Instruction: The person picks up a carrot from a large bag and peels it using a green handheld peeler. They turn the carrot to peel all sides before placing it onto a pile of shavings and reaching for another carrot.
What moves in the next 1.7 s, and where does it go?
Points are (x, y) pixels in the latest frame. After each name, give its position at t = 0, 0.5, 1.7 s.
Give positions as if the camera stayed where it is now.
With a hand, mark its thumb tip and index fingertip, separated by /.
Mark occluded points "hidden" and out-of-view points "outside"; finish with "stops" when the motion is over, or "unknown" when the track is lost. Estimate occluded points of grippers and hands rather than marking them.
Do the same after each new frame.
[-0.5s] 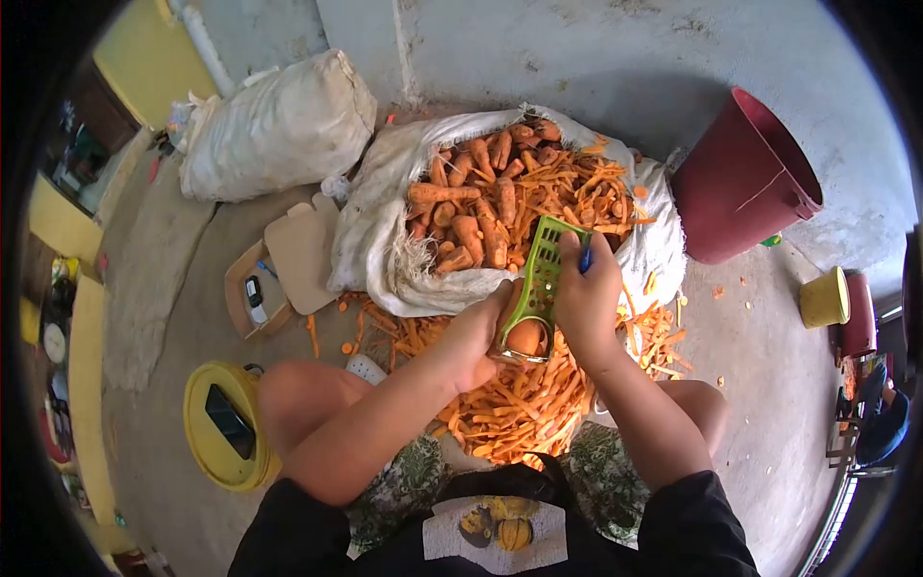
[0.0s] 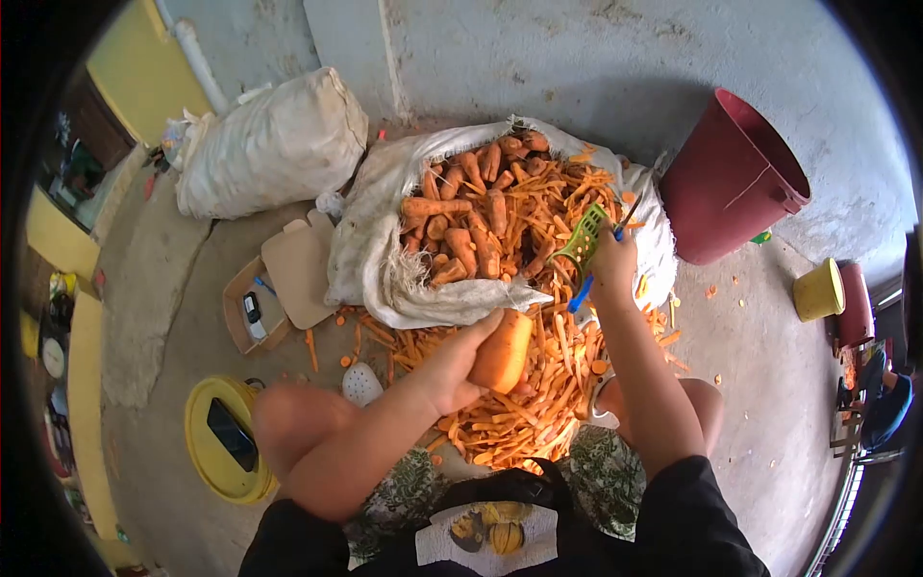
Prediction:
green handheld peeler: (580, 242) (523, 304) (591, 260)
thick partly peeled carrot: (502, 351) (516, 347) (518, 367)
blue-handled knife: (611, 245) (565, 268) (621, 262)
left hand: (492, 307)/(523, 329) (510, 304)/(536, 312) (519, 321)/(539, 346)
right hand: (604, 221)/(595, 233) (545, 253)/(545, 259) (612, 236)/(606, 252)

